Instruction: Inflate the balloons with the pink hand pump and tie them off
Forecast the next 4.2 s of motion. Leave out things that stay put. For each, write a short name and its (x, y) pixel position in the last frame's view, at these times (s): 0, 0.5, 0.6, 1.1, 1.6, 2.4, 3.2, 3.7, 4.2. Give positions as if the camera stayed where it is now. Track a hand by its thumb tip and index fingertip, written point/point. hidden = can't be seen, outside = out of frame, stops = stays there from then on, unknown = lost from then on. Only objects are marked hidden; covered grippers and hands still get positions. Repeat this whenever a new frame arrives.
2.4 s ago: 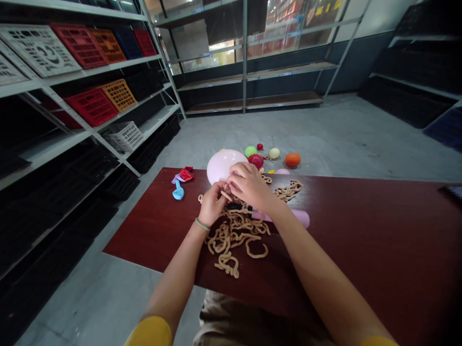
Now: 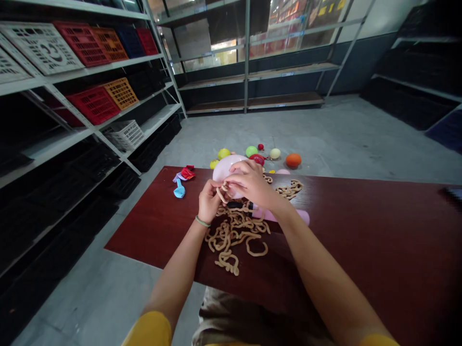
pink balloon: (230, 171) (229, 170) (229, 171) (233, 173) (233, 159) (250, 170) hidden hidden hidden
light blue balloon: (179, 190) (179, 190) (179, 190) (179, 190) (179, 190) (179, 190) (189, 187) (222, 183) (232, 178)
pink hand pump: (282, 216) (282, 216) (282, 216) (282, 216) (282, 216) (282, 216) (282, 216) (268, 215) (267, 214)
tan string piece: (222, 193) (222, 193) (222, 193) (220, 188) (224, 181) hidden hidden hidden hidden
left hand: (226, 187)/(220, 188) (227, 187)/(222, 189) (227, 186)/(224, 189) (222, 184)/(221, 186) (223, 181)/(222, 177) (195, 180)/(197, 176) (185, 184)/(186, 186) (215, 172)/(223, 177) (234, 185)/(229, 172)
right hand: (230, 182)/(226, 182) (229, 182)/(225, 182) (229, 182)/(227, 184) (242, 172)/(238, 173) (245, 170)/(240, 170) (230, 177)/(223, 173) (211, 203)/(206, 202) (272, 200)/(262, 196) (273, 218)/(265, 202)

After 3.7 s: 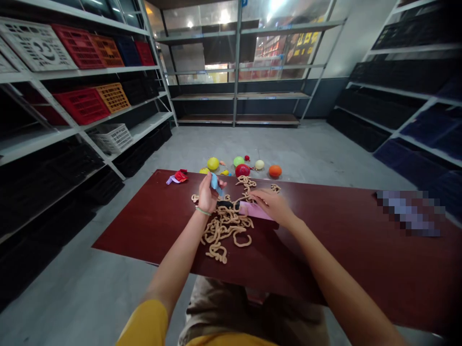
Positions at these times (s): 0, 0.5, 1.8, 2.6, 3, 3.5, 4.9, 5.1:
light blue balloon: (215, 184) (223, 180) (207, 179) (212, 180) (209, 179) (207, 178) stops
pink hand pump: (252, 210) (251, 210) (250, 203) (250, 203) (247, 203) stops
left hand: (209, 173)/(215, 179) (225, 186)/(221, 175) (210, 180)/(205, 171) (218, 181)/(210, 169) (215, 180)/(205, 175) (212, 180)/(209, 183) (215, 180)/(221, 179) (213, 175)/(219, 175)
right hand: (256, 198)/(248, 196) (256, 215)/(250, 201) (254, 211)/(252, 194) (254, 211)/(252, 195) (251, 211)/(250, 195) (250, 211)/(248, 196) stops

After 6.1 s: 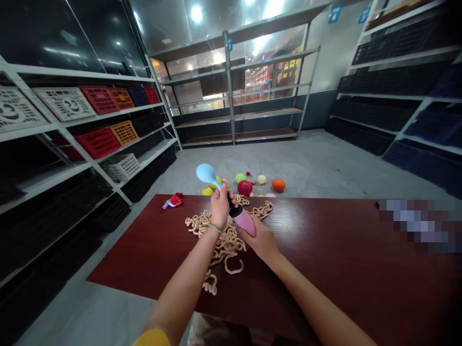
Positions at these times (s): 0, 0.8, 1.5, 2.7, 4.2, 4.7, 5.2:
light blue balloon: (206, 174) (204, 176) (203, 170) (203, 166) (185, 174) (203, 201) (169, 190)
pink hand pump: (244, 220) (241, 220) (239, 221) (241, 221) (245, 218) (257, 214) (252, 213)
left hand: (227, 182)/(229, 192) (223, 185)/(224, 194) (220, 181)/(220, 191) (220, 182)/(220, 192) (206, 185)/(207, 192) (228, 195)/(229, 201) (203, 184)/(202, 189)
right hand: (243, 228)/(245, 214) (241, 230)/(244, 215) (238, 231)/(242, 218) (241, 230)/(244, 216) (252, 224)/(252, 212) (263, 220)/(264, 209) (258, 219)/(258, 208)

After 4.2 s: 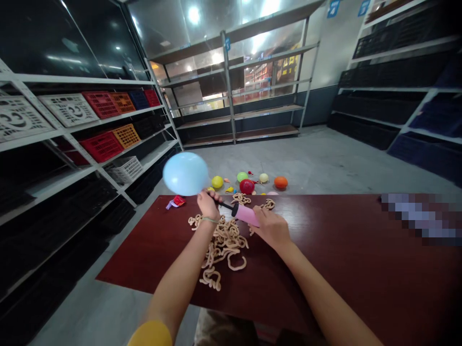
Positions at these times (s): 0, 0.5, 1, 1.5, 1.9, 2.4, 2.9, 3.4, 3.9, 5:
light blue balloon: (186, 174) (204, 201) (171, 190) (166, 184) (200, 174) (169, 182) (175, 183) (200, 172) (167, 178) (153, 185)
pink hand pump: (246, 215) (263, 210) (260, 208) (257, 210) (265, 210) (261, 208) (255, 210) (260, 212) (261, 209) (233, 219)
left hand: (206, 184)/(208, 191) (228, 194)/(230, 199) (204, 184)/(203, 189) (201, 183)/(201, 188) (229, 188)/(230, 194) (204, 179)/(207, 186) (203, 181)/(206, 188) (226, 187)/(228, 195) (204, 178)/(208, 184) (183, 194)/(189, 200)
right hand: (253, 221)/(253, 209) (264, 217)/(265, 206) (260, 216)/(259, 205) (259, 217)/(257, 206) (260, 217)/(262, 206) (259, 217)/(259, 205) (255, 219)/(256, 206) (258, 219)/(258, 206) (258, 217)/(259, 206) (248, 227)/(244, 211)

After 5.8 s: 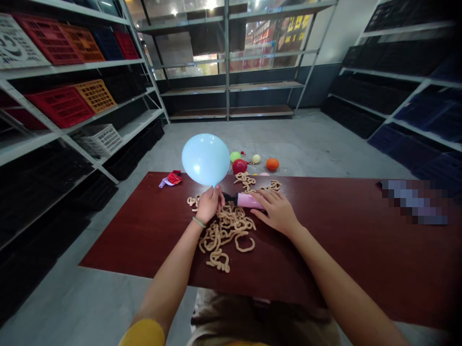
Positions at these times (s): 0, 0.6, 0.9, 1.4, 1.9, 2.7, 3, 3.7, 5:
light blue balloon: (206, 160) (230, 163) (236, 162) (249, 162) (256, 156) (228, 172) (235, 164) (239, 171) (220, 155)
tan string piece: hidden hidden hidden hidden hidden hidden hidden (234, 168) (224, 186)
left hand: (220, 184)/(221, 197) (229, 193)/(225, 208) (228, 190)/(226, 203) (225, 186)/(225, 198) (229, 191)/(228, 194) (225, 187)/(224, 190) (226, 189)/(224, 190) (229, 190)/(228, 192) (217, 185)/(219, 186)
right hand: (254, 209)/(251, 193) (233, 190)/(210, 192) (231, 186)/(220, 186) (233, 183)/(225, 182) (243, 181)/(229, 182) (243, 214)/(231, 214) (244, 209)/(241, 210) (231, 146)/(228, 146) (227, 181)/(224, 177)

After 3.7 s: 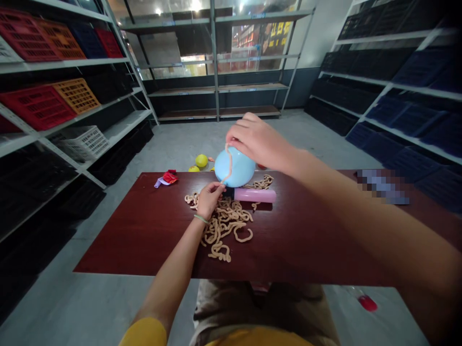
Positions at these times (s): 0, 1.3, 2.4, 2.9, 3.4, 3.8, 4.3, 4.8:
light blue balloon: (235, 166) (215, 152) (214, 167) (215, 167) (220, 166) (218, 168) (217, 167) (210, 166)
tan string piece: (230, 163) (221, 182) (218, 178) (217, 179) (209, 186) (213, 181) stops
left hand: (226, 185)/(225, 187) (214, 181)/(216, 182) (216, 185)/(217, 177) (216, 180)/(218, 186) (218, 188)/(219, 189) (214, 180)/(218, 187) (209, 177)/(215, 185) (214, 179)/(213, 182)
right hand: (228, 141)/(225, 141) (224, 177)/(221, 173) (220, 170)/(218, 172) (220, 172)/(220, 169) (210, 185)/(209, 181) (224, 174)/(212, 172) (219, 174)/(216, 177) (221, 176)/(219, 179)

